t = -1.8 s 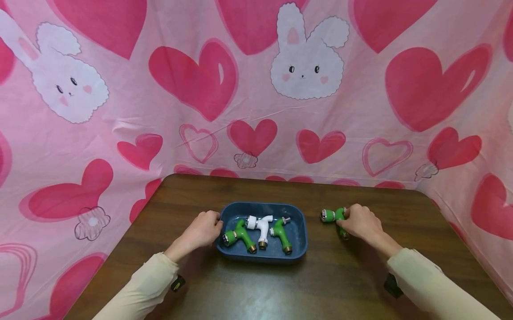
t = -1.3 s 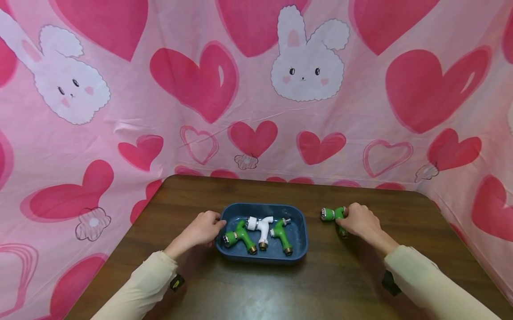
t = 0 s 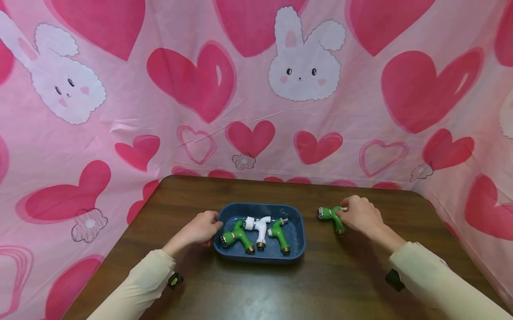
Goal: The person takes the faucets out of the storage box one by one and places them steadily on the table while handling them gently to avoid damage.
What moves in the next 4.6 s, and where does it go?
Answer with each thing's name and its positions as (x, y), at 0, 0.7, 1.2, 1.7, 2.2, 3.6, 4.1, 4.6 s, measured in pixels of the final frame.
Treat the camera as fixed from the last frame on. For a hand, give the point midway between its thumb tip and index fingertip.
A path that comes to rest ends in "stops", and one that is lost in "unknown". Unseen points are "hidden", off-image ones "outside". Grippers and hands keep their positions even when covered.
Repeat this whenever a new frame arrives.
green faucet with wide silver-capped knob: (334, 213) (334, 224) stops
right hand: (341, 211) (337, 205) (333, 203) (330, 201) (325, 200) (318, 196) (312, 195) (307, 194)

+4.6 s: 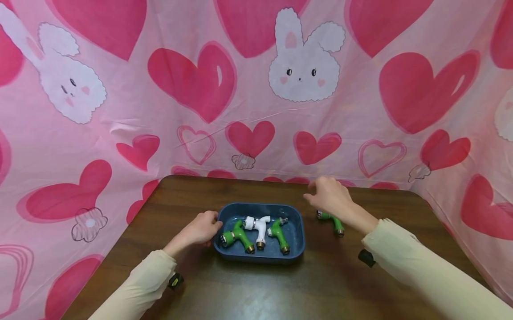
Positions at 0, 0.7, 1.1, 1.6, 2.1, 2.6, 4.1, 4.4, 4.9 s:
right hand: (307, 194) (299, 194) (295, 194) (290, 196) (287, 198) (285, 203) (279, 221) (279, 224) (280, 227)

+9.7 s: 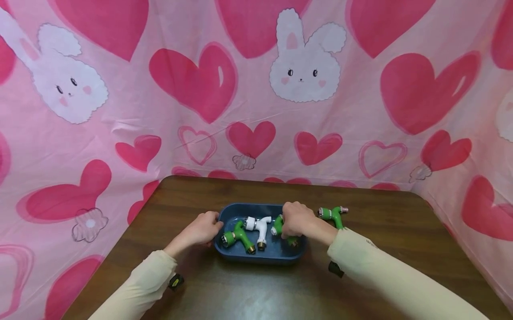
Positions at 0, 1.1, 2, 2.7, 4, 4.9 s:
green faucet with small white-tipped knob: (281, 226) (284, 223) (288, 223) (293, 222) (306, 222) (315, 221)
right hand: (284, 235) (286, 235) (294, 236) (297, 235) (309, 232) (319, 234)

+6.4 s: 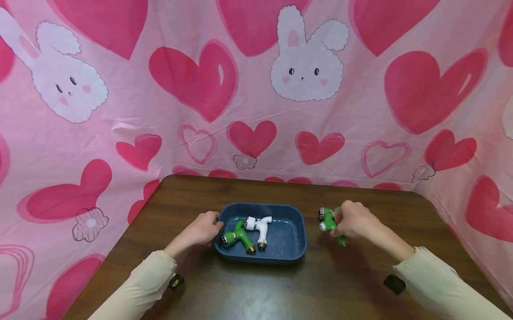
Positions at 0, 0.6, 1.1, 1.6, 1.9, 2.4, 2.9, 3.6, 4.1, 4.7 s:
green faucet with small white-tipped knob: (331, 223) (338, 224) (342, 223) (347, 223) (351, 223) (355, 222) (357, 222) (360, 220) (363, 220) (366, 219)
right hand: (336, 236) (346, 235) (350, 235) (353, 234) (357, 232) (361, 231) (363, 231) (366, 232) (369, 231) (372, 230)

